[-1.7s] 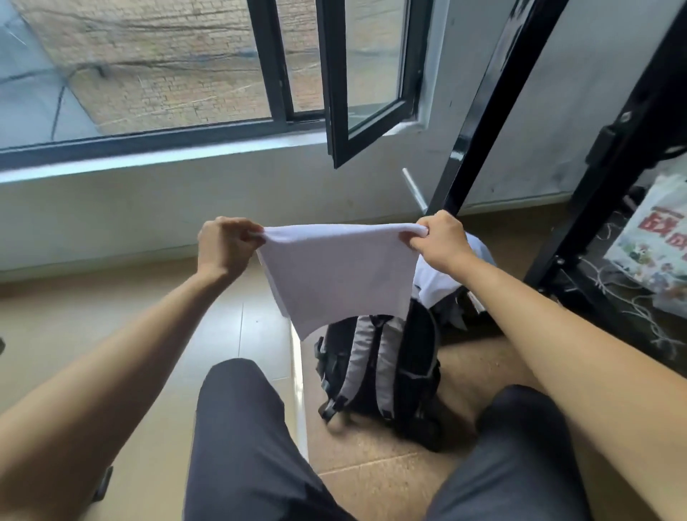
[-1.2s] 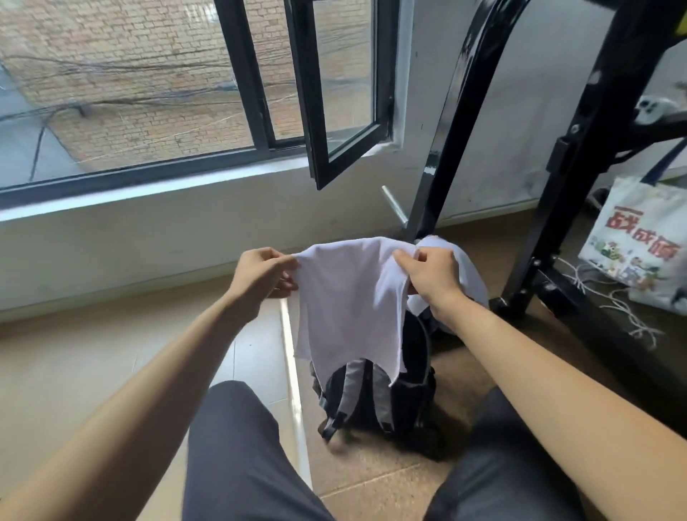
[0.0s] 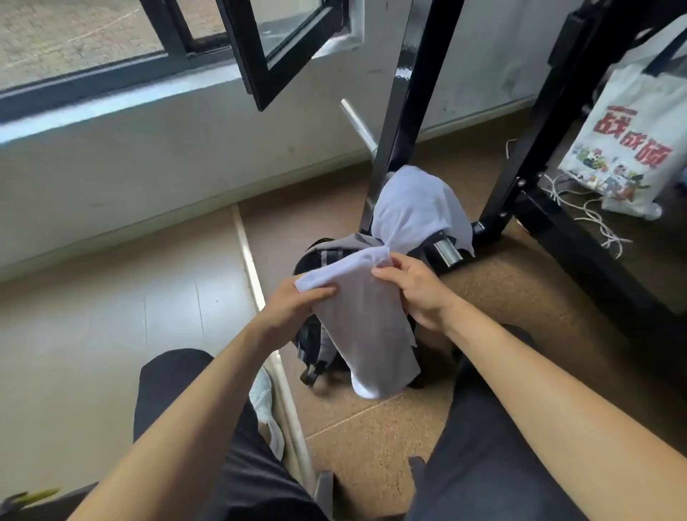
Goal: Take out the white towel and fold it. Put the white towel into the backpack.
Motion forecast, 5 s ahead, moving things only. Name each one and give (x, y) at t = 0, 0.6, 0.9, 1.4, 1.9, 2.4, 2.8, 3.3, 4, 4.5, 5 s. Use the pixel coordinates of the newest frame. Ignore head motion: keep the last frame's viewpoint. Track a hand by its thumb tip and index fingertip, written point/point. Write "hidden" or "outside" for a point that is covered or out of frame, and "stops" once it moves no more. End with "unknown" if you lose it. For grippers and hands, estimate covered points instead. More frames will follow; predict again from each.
white towel: (363, 317) (344, 293) (369, 314) (376, 347) (362, 353) (361, 364) (363, 365) (365, 363) (358, 372) (374, 364) (399, 350)
black and gray backpack: (338, 312) (338, 312) (338, 312) (338, 312) (338, 312) (338, 312) (338, 312) (338, 312) (338, 312) (338, 312) (351, 304)
left hand: (339, 291)/(342, 273) (327, 229)/(342, 235) (297, 232)/(352, 253) (361, 337)/(329, 322) (346, 361)/(341, 352) (351, 365)/(355, 353) (350, 369)/(349, 349) (324, 348)/(347, 354) (350, 353)/(343, 347) (361, 320)/(357, 306) (340, 288)/(342, 262)
right hand: (372, 271)/(365, 271) (362, 315)/(358, 298) (390, 307)/(383, 293) (402, 336)/(408, 321) (399, 360)/(390, 342) (385, 324)/(374, 326) (374, 374)/(367, 355) (391, 363)/(378, 348) (378, 384)/(384, 367) (363, 370)/(378, 312) (393, 356)/(412, 314)

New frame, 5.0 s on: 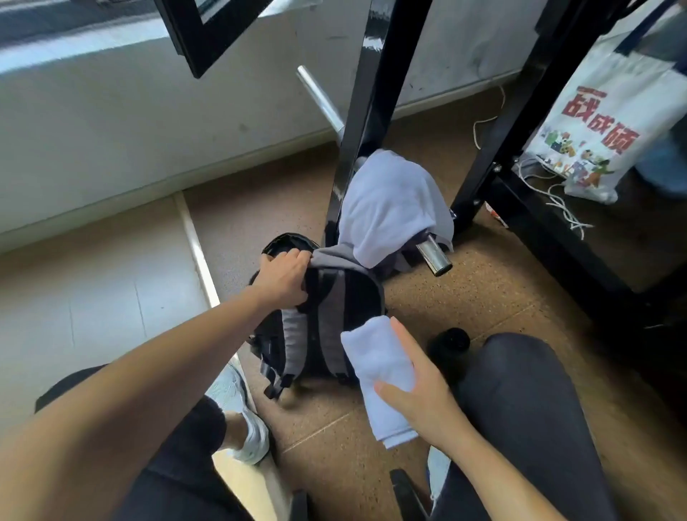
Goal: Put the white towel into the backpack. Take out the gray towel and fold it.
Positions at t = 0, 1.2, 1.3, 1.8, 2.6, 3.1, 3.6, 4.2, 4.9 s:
white towel: (380, 376) (302, 292) (296, 295) (301, 292) (306, 353) (303, 363) (331, 368) (319, 343) hidden
black and gray backpack: (319, 314) (308, 378) (305, 377) (309, 383) (303, 375) (305, 369) (314, 376) (304, 343) (316, 319)
left hand: (306, 295)/(307, 264) (291, 474)/(281, 427) (308, 437)/(290, 426) (278, 404)/(284, 410) (244, 311)/(247, 276) (254, 307)/(263, 267) (256, 283)/(267, 258) (274, 271)/(274, 257) (329, 334)/(333, 290)
right hand: (373, 383)/(393, 332) (321, 302)/(319, 287) (313, 308)/(312, 291) (313, 300)/(315, 282) (326, 363)/(318, 342) (330, 372)/(298, 346) (343, 380)/(332, 367) (331, 369)/(322, 359) (369, 247)/(371, 250)

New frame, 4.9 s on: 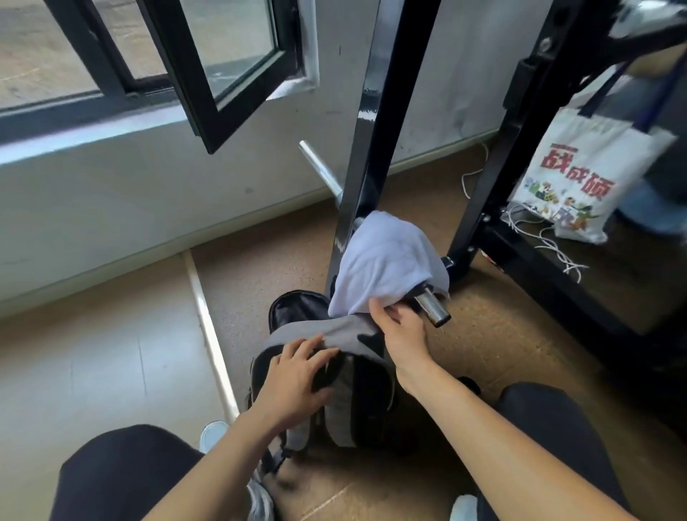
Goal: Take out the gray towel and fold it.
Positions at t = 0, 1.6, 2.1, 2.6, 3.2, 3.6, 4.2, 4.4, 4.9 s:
white towel: (384, 261) (274, 205) (296, 308) (318, 414) (320, 477) (326, 477) (340, 470) (326, 471) (336, 483)
black and gray backpack: (322, 374) (322, 419) stops
left hand: (336, 389)/(338, 343) (161, 139)/(127, 135) unknown
right hand: (371, 300)/(373, 303) (382, 297)/(400, 251) unknown

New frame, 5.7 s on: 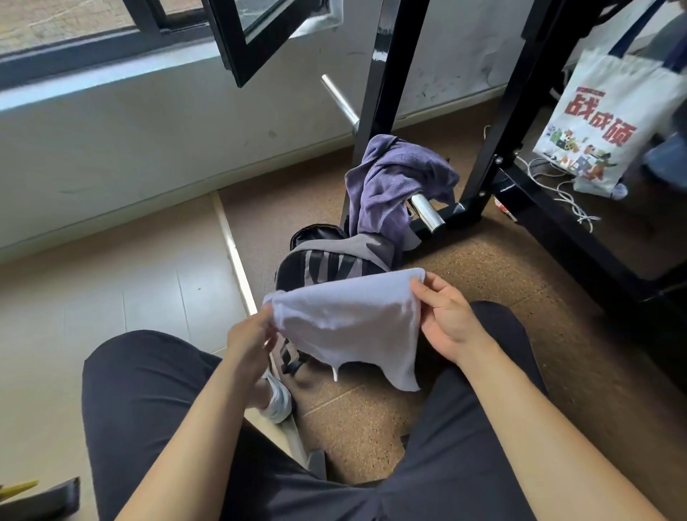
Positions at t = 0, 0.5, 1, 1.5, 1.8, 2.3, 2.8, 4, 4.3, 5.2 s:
white towel: (352, 322) (330, 317) (331, 333) (327, 322) (326, 310) (340, 332) (327, 355) (330, 341) (333, 336) (346, 344)
left hand: (278, 311)/(282, 318) (250, 294)/(250, 293) (244, 340)/(256, 316) (238, 321)/(251, 328) (252, 288)/(255, 295) (322, 320)/(315, 334) (345, 336)/(352, 344) (292, 285)/(304, 288) (287, 287)/(317, 294) (325, 354)/(326, 307)
right hand: (410, 282)/(406, 276) (411, 288)/(414, 273) (378, 315)/(363, 279) (392, 295)/(393, 301) (409, 280)/(411, 295) (362, 303)/(375, 331) (342, 352)/(334, 321) (340, 352)/(343, 339) (355, 317)/(344, 316) (362, 349)/(363, 296)

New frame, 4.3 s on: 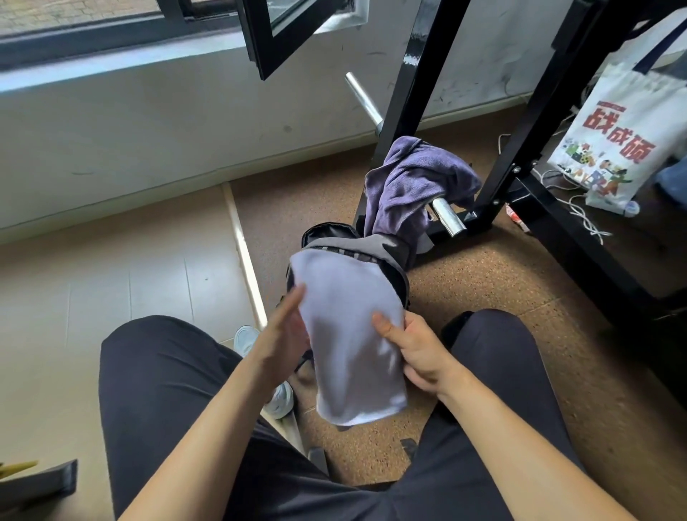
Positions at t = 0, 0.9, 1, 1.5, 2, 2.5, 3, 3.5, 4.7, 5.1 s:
white towel: (350, 335) (360, 344) (360, 339) (366, 335) (370, 347) (361, 335) (364, 325) (386, 349) (364, 322) (381, 314)
left hand: (309, 283)/(335, 292) (339, 353)/(342, 305) (342, 349)/(343, 317) (348, 333)/(346, 324) (351, 331)/(330, 336) (345, 313)/(353, 315) (357, 345)/(341, 326) (366, 362)/(374, 309) (365, 342)/(366, 301) (360, 255)/(359, 237)
right hand: (374, 317)/(361, 315) (376, 349)/(380, 297) (381, 349)/(371, 317) (384, 326)/(386, 323) (373, 340)/(372, 328) (378, 323)/(372, 311) (379, 324)/(385, 305) (394, 306)/(394, 331) (358, 346)/(364, 273) (380, 322)/(385, 284)

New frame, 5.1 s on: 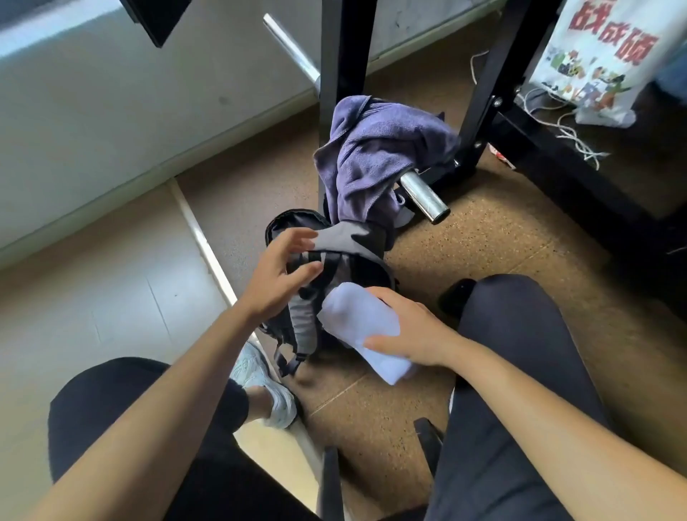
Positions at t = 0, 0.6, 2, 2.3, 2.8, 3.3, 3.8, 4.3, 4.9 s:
white towel: (363, 328) (386, 291) (311, 355) (313, 357) (303, 355) (299, 348) (294, 327) stops
black and gray backpack: (324, 281) (316, 288) (327, 383) (323, 379) (320, 372) (321, 366) (317, 368) (318, 358) (316, 343)
bunch of purple and gray towels: (379, 154) (379, 154) (379, 154) (379, 154) (379, 154) (379, 154) (379, 154) (379, 154) (304, 245)
left hand: (322, 266)/(319, 240) (318, 344)/(322, 326) (279, 274)/(282, 283) (268, 272)/(276, 276) (262, 267)/(264, 273) (268, 255)/(270, 258) (261, 270)/(263, 269) (269, 288)/(273, 288) (276, 286)/(281, 281)
right hand: (363, 339)/(362, 288) (383, 300)/(385, 271) (326, 367)/(329, 346) (329, 375)/(312, 344) (330, 375)/(301, 349) (315, 367)/(310, 358) (306, 351)/(304, 353) (333, 268)/(358, 251) (347, 275)/(352, 268)

